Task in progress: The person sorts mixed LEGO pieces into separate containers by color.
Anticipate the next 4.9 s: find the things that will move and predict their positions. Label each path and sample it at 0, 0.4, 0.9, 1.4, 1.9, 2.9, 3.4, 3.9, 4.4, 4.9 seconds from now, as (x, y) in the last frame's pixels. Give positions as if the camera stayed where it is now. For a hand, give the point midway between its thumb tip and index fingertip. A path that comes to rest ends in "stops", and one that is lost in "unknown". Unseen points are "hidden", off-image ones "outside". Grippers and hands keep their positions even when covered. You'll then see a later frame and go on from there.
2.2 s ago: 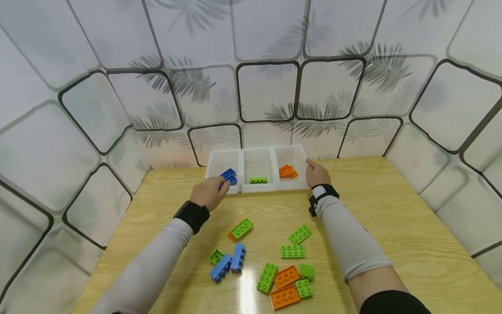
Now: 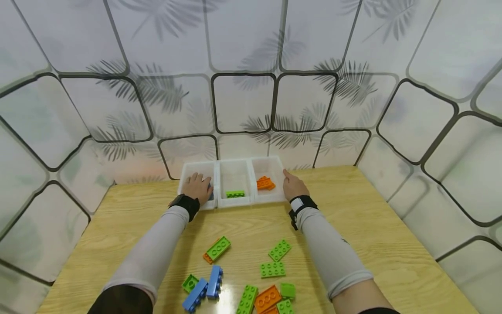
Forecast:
green 2x4 LEGO plate: (218, 249) (218, 249) (218, 249) (218, 249) (218, 249) (219, 241) (218, 238) (220, 230) (225, 223) (227, 206)
left hand: (211, 182) (212, 183) (209, 185) (222, 193) (230, 233) (225, 238) (224, 236) (226, 229) (237, 224) (235, 207)

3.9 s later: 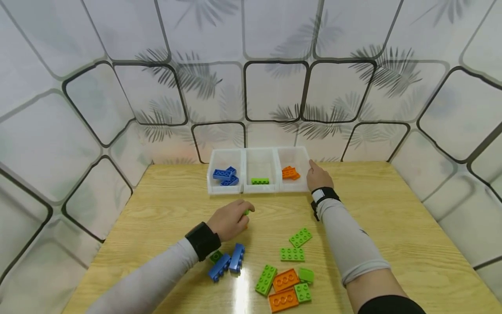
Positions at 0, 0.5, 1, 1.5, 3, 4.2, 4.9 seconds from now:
green 2x4 LEGO plate: (246, 213) (250, 206) (253, 191) hidden hidden (261, 171) (261, 171)
left hand: (251, 213) (262, 209) (261, 193) (259, 173) (269, 177) (268, 183) (248, 212)

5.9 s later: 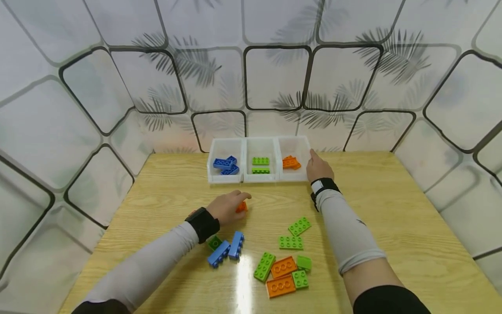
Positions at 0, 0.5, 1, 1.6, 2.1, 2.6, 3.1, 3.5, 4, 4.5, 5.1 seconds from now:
orange LEGO plate: (242, 207) (248, 206) (255, 207) hidden hidden hidden hidden hidden (292, 166) stops
left hand: (248, 205) (256, 204) (262, 207) (280, 187) (300, 169) (306, 162) (311, 160) (313, 160) (280, 152) (216, 152) (210, 162)

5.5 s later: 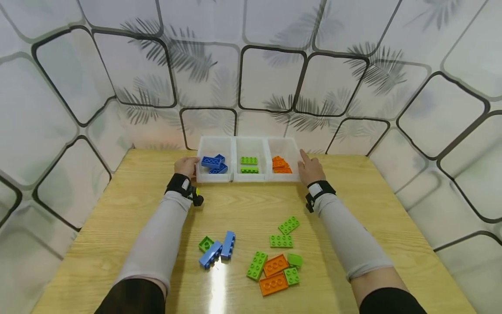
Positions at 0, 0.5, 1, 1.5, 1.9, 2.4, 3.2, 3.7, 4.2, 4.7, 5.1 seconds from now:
green 2x4 LEGO plate: (289, 225) (289, 225) (285, 224) (279, 210) (277, 209) (270, 208) hidden hidden (240, 165) (245, 158) (245, 158)
right hand: (300, 156) (286, 211) (278, 222) (275, 209) (273, 202) (265, 208) (245, 168) (240, 164) (238, 162) (237, 186) (217, 239)

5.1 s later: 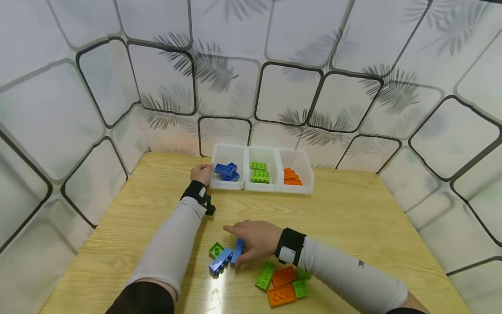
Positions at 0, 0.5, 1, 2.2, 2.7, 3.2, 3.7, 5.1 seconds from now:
light blue LEGO brick: (238, 252) (241, 251) (248, 242) hidden (227, 161) (223, 162) stops
light blue LEGO brick: (220, 262) (220, 262) (220, 262) (220, 262) (220, 262) (220, 262) (220, 262) (231, 259)
right hand: (229, 244) (230, 243) (248, 243) (220, 173) (219, 170) (218, 182) (213, 227) (228, 260)

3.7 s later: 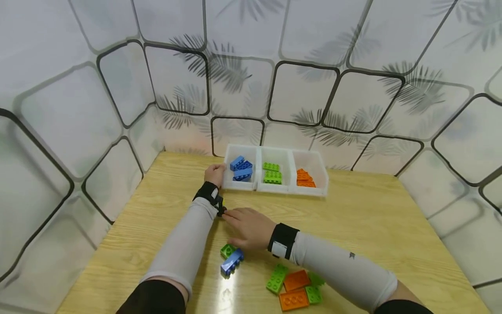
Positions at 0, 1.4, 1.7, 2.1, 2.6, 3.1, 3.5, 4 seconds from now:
light blue LEGO brick: (231, 263) (242, 261) (245, 250) (248, 229) (245, 189) hidden hidden hidden
right hand: (225, 227) (240, 261) (245, 251) (242, 229) (238, 194) (237, 165) (231, 164) (229, 164)

